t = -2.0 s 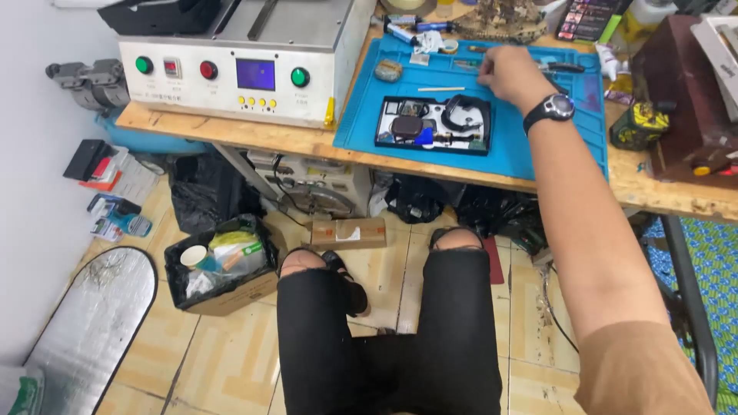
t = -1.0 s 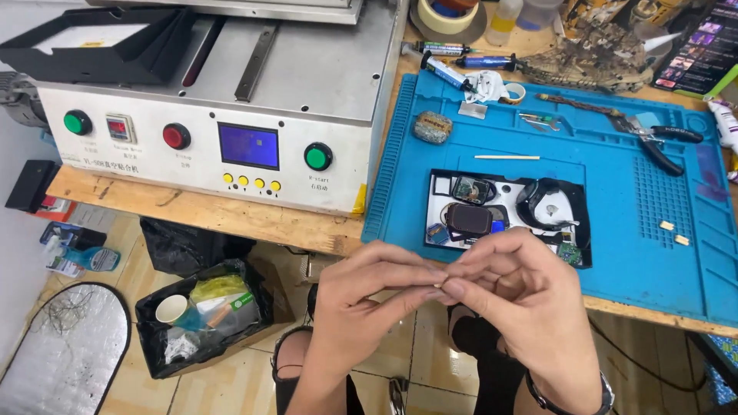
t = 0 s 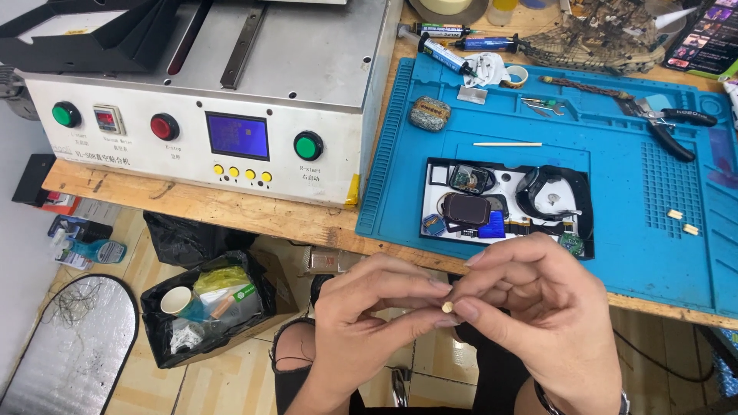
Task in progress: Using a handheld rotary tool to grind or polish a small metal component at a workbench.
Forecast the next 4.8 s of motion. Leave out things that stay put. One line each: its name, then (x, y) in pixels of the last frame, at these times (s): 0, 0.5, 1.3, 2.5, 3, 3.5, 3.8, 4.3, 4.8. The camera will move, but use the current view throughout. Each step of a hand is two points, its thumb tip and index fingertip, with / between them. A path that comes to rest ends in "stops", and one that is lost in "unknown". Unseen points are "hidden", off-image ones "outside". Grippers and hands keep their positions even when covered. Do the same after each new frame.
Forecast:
small cream-colored component: (447, 307) (448, 306) (444, 315) (451, 310) (448, 311) (446, 294) (446, 270) (445, 271) (442, 276)
left hand: (450, 314)/(442, 289) (449, 310)/(444, 296) (450, 318)/(436, 305) (446, 311)/(450, 295) (448, 313)/(443, 301) (451, 296)/(442, 287) (449, 278)/(445, 256) (449, 277)/(445, 262) (445, 279)/(440, 266)
right hand: (460, 304)/(473, 261) (463, 302)/(471, 262) (468, 296)/(464, 266) (466, 309)/(467, 271) (465, 304)/(465, 268) (456, 292)/(459, 250) (455, 269)/(458, 231) (468, 256)/(459, 231) (476, 248)/(454, 232)

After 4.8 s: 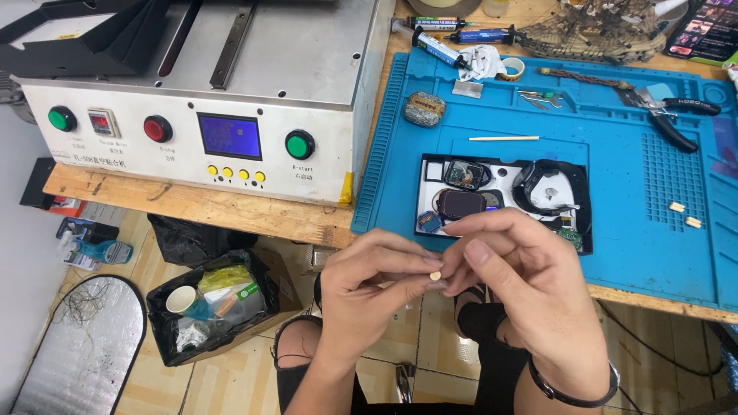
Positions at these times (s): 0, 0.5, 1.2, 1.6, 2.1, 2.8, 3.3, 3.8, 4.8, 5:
small cream-colored component: (435, 276) (434, 269) (108, 317) outside outside (266, 299) (451, 259) (407, 290) (413, 304) (415, 303)
green handheld rotary tool: hidden hidden hidden hidden hidden (379, 321) (511, 328) (464, 368) (445, 361) (448, 360)
left hand: (438, 279)/(433, 266) (436, 270)/(429, 262) (118, 321)/(98, 321) outside outside (264, 308)/(258, 287) (448, 275)/(443, 246) (405, 299)/(404, 283) (408, 308)/(403, 295) (409, 309)/(404, 295)
right hand: (469, 247)/(447, 231) (442, 270)/(442, 231) (305, 333)/(307, 332) (264, 205)/(272, 209) (228, 213)/(244, 212) (399, 364)/(375, 252) (521, 383)/(517, 254) (448, 338)/(427, 248) (426, 369)/(413, 269) (425, 366)/(414, 270)

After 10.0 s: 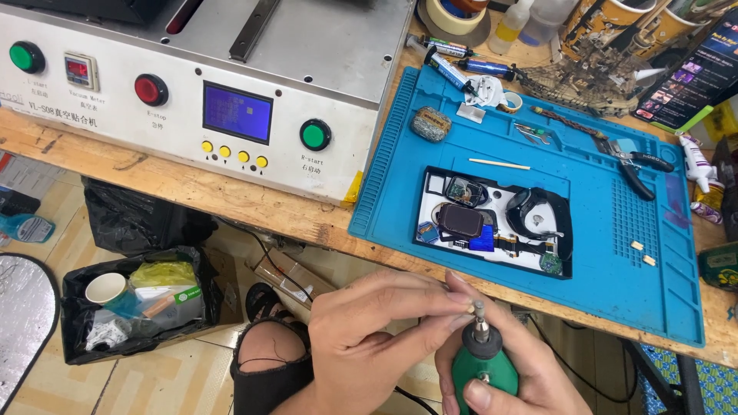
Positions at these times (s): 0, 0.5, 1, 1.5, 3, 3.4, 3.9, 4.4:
small cream-colored component: (470, 309) (469, 308) (469, 308) (471, 308) (466, 320) (467, 318) (497, 330) (498, 331)
green handheld rotary tool: (484, 369) (485, 369) (484, 368) (485, 367) (500, 373) (515, 364) (536, 338) (537, 338)
left hand: (461, 312)/(458, 300) (463, 318)/(456, 298) (464, 317)/(455, 298) (462, 317)/(455, 301) (469, 327)/(457, 309) (469, 330)/(457, 311) (501, 337)/(496, 317) (503, 344)/(498, 309)
right hand: (467, 376)/(443, 272) (467, 375)/(443, 271) (465, 376)/(441, 272) (466, 374)/(441, 272) (484, 377)/(447, 277) (498, 361)/(468, 267) (511, 324)/(512, 246) (506, 325)/(504, 256)

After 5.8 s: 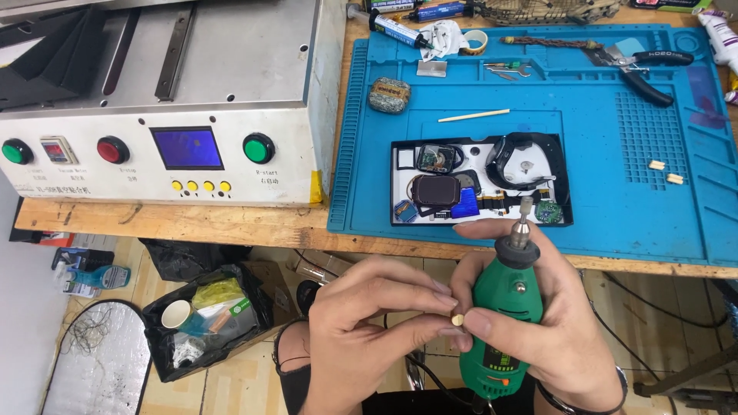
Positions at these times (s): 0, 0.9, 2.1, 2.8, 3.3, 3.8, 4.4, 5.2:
small cream-colored component: (458, 320) hidden (422, 277) (432, 302) (440, 303) (455, 296) stops
green handheld rotary tool: (504, 315) (560, 253) (483, 299) (493, 309) (495, 304) (502, 299) stops
left hand: (455, 316)/(447, 300) (517, 349)/(520, 363) (425, 283)/(418, 269) (442, 306)/(427, 293) (447, 306)/(434, 295) (460, 311)/(452, 279) (460, 302)/(450, 289) (464, 302)/(451, 284)
right hand: (466, 313)/(461, 231) (584, 201)/(591, 158) (451, 277)/(444, 215) (465, 293)/(451, 224) (459, 301)/(451, 223) (459, 291)/(457, 221) (469, 289)/(460, 222) (461, 292)/(455, 224)

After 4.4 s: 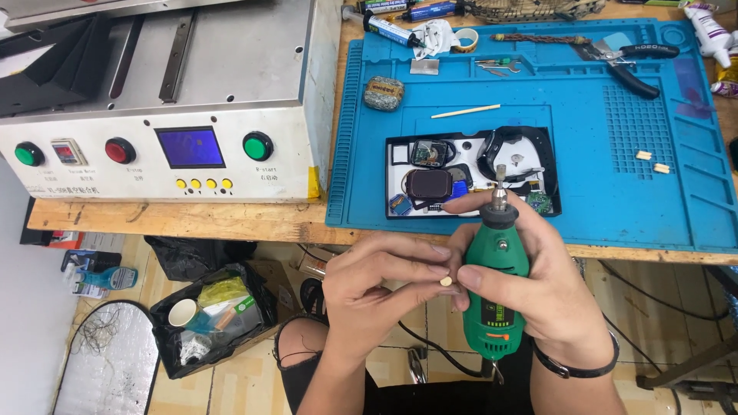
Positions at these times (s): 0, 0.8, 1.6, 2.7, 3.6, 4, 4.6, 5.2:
left hand: (448, 285)/(438, 273) (453, 285)/(440, 268) (450, 283)/(444, 270) (442, 286)/(442, 272) (440, 277)/(436, 253) (436, 274)/(438, 263) (435, 274)/(439, 263) (388, 242)/(409, 237)

